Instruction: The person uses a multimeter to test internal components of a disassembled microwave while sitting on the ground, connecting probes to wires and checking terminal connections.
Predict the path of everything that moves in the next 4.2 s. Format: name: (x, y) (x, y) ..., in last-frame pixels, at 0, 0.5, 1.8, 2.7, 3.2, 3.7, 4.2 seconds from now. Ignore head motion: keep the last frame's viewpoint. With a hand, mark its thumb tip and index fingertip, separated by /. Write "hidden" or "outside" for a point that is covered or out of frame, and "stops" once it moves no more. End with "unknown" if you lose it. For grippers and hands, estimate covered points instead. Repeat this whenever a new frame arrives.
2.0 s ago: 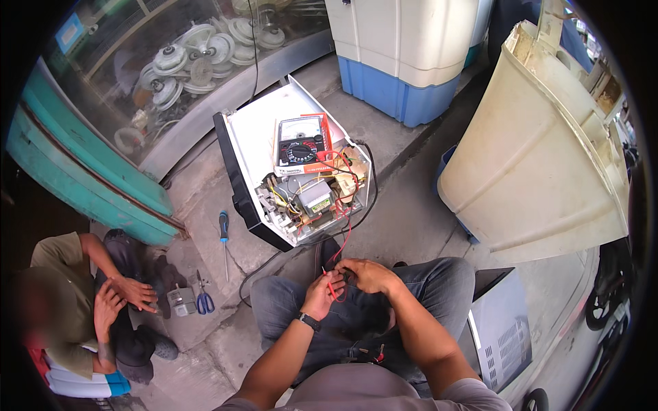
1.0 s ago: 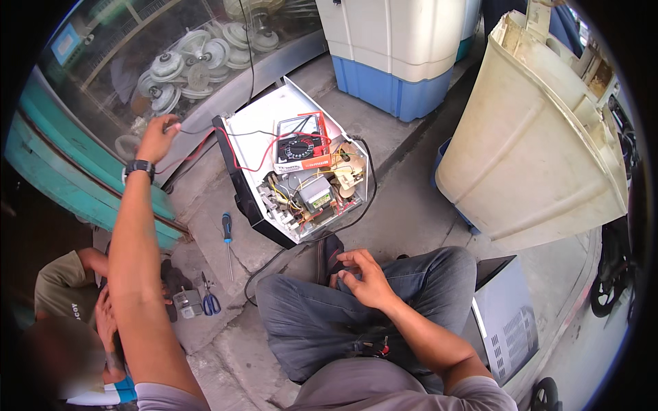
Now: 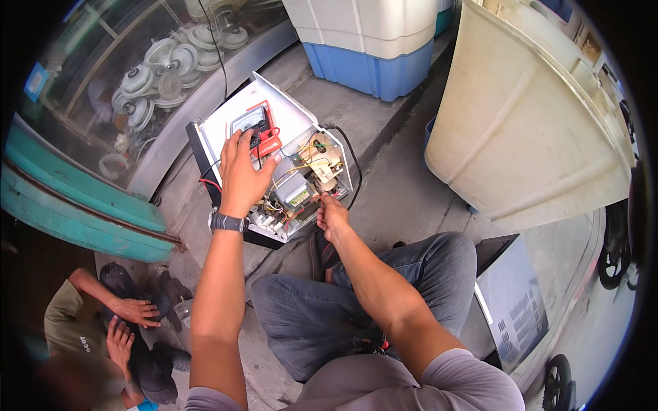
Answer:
left hand: (274, 159)/(250, 132) (313, 280)/(310, 273) (322, 230)/(326, 226) (322, 240)/(323, 233) (322, 244)/(323, 239) (318, 232)/(319, 226) (323, 216)/(323, 206)
right hand: (323, 194)/(320, 200) (318, 188)/(315, 195) (325, 194)/(329, 190) (327, 199)/(333, 191) (322, 204)/(327, 194) (322, 201)/(326, 192) (327, 201)/(334, 194)

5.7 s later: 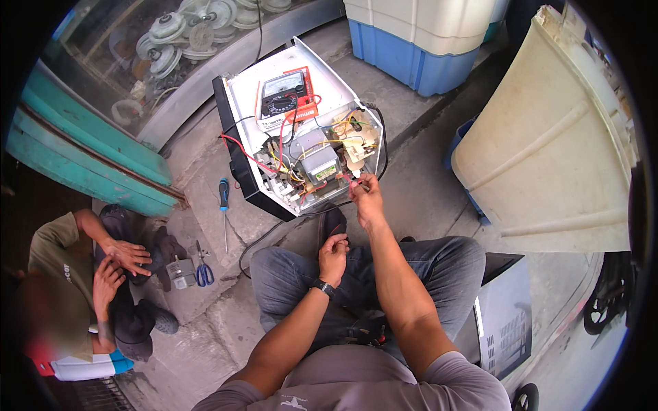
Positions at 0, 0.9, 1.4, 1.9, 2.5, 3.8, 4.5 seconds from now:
white fuse holder with red wire: (355, 170) (348, 169) (350, 173) (349, 178) (355, 201) (365, 200) (366, 198)
left hand: (342, 241)/(347, 235) (339, 222)/(343, 217) (323, 220)/(325, 214) (342, 208)/(341, 200) (360, 206)/(355, 195) (365, 208)/(363, 204) (344, 187)/(344, 185)
right hand: (351, 183)/(358, 176) (345, 174)/(350, 168) (347, 179)/(353, 174) (353, 187)/(353, 179) (358, 202)/(353, 185) (365, 198)/(363, 186) (366, 195)/(367, 184)

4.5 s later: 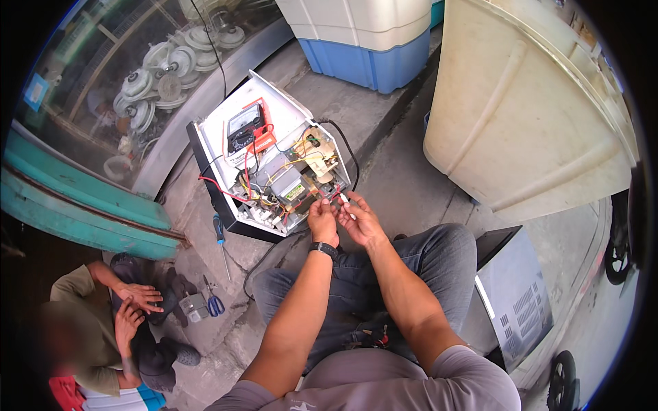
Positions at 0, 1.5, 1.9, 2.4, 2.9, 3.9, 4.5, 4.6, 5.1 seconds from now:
red test probe with lead: hidden hidden hidden hidden (226, 219) hidden (289, 287) (308, 311) (319, 255)
white fuse holder with red wire: (347, 207) (318, 208) (318, 206) (325, 210) stops
left hand: (326, 200)/(326, 198) (318, 208)/(318, 210) (309, 213)/(311, 220) (326, 233)/(324, 233) (264, 254)/(264, 251) (224, 194)/(229, 188) (255, 257)/(259, 254) (263, 256)/(268, 252) (292, 263)/(292, 246)
right hand: (346, 204)/(347, 193) (336, 198)/(334, 193) (339, 200)/(341, 188) (345, 211)/(344, 188) (356, 200)/(357, 191) (343, 245)/(343, 243) (290, 298)/(284, 272) (297, 295)/(295, 283) (314, 271)/(315, 260)

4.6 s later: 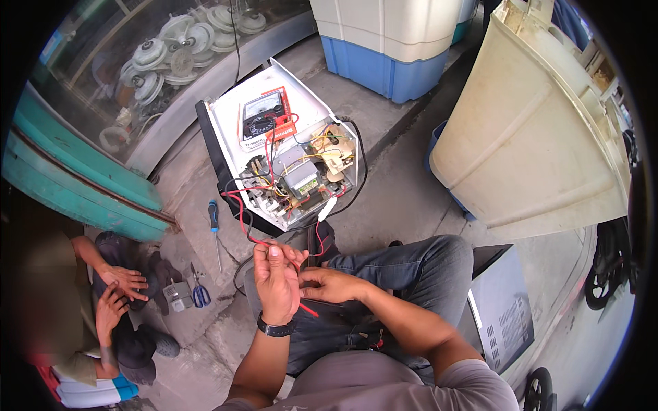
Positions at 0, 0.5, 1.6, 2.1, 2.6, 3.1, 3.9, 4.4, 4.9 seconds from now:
red test probe with lead: (307, 309) (319, 254) (343, 218) (333, 194) (327, 196) (329, 195) (324, 195) (343, 205) (342, 203)
black test probe with lead: hidden (316, 262) (340, 245) (366, 213) (361, 209) (361, 207) (359, 207) (371, 202) (363, 194)
left hand: (271, 248)/(275, 244) (301, 258)/(301, 241) (358, 216)/(358, 206) (333, 193)/(334, 187) (333, 192)/(334, 187) (335, 193)/(336, 187) (336, 195)/(338, 189) (347, 218)/(352, 206) (349, 221)/(347, 203)
right hand: (296, 292)/(293, 280) (313, 268)/(313, 258) (340, 263)/(333, 253) (362, 216)/(364, 214) (357, 205)/(356, 202) (357, 203)/(356, 200) (355, 205)/(355, 202) (369, 201)/(369, 196) (362, 195)/(361, 190)

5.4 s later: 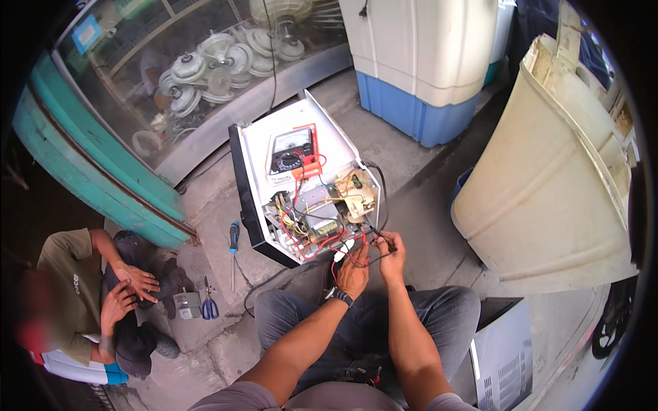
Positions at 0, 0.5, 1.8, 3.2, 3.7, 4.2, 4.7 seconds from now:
red test probe with lead: (363, 238) (363, 242) (366, 271) (222, 215) hidden hidden hidden
black test probe with lead: (382, 237) (379, 239) (389, 241) (231, 227) hidden hidden hidden
white fuse holder with red wire: (343, 250) (343, 250) (343, 250) (344, 249) (360, 253) (367, 248) (365, 249)
left hand: (368, 260)/(367, 242) (371, 262)/(369, 243) (376, 270)/(375, 256) (223, 220)/(219, 214) (345, 268)/(345, 260) (371, 249)/(370, 243) (368, 249)/(369, 244)
right hand: (381, 237)/(381, 232) (380, 238)/(381, 234) (384, 241)/(385, 238) (343, 250)/(346, 251) (364, 256)/(366, 252) (370, 258)/(371, 251) (370, 257)/(371, 252)

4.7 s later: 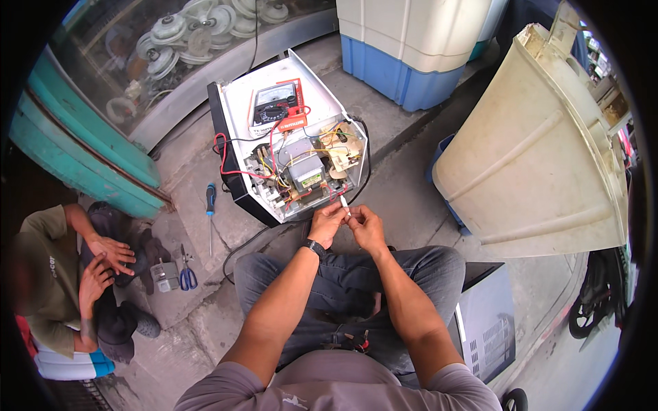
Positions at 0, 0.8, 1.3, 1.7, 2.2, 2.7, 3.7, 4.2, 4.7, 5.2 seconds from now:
white fuse holder with red wire: (344, 207) (344, 210) (344, 210) (342, 212) (337, 214) (329, 220) (336, 237) (323, 232) (318, 231) (317, 229)
left hand: (346, 208)/(347, 204) (341, 211)/(345, 206) (339, 213)/(344, 205) (338, 215)/(342, 208) (337, 217)/(340, 212) (326, 220)/(329, 215) (334, 236)/(341, 230) (337, 234)/(337, 231) (334, 234)/(333, 227) (332, 233)/(329, 225)
right hand: (349, 217)/(349, 212) (351, 213)/(350, 212) (351, 214)/(350, 213) (349, 215)/(348, 215) (346, 219)/(344, 217) (350, 218)/(344, 213) (345, 237)/(350, 223) stops

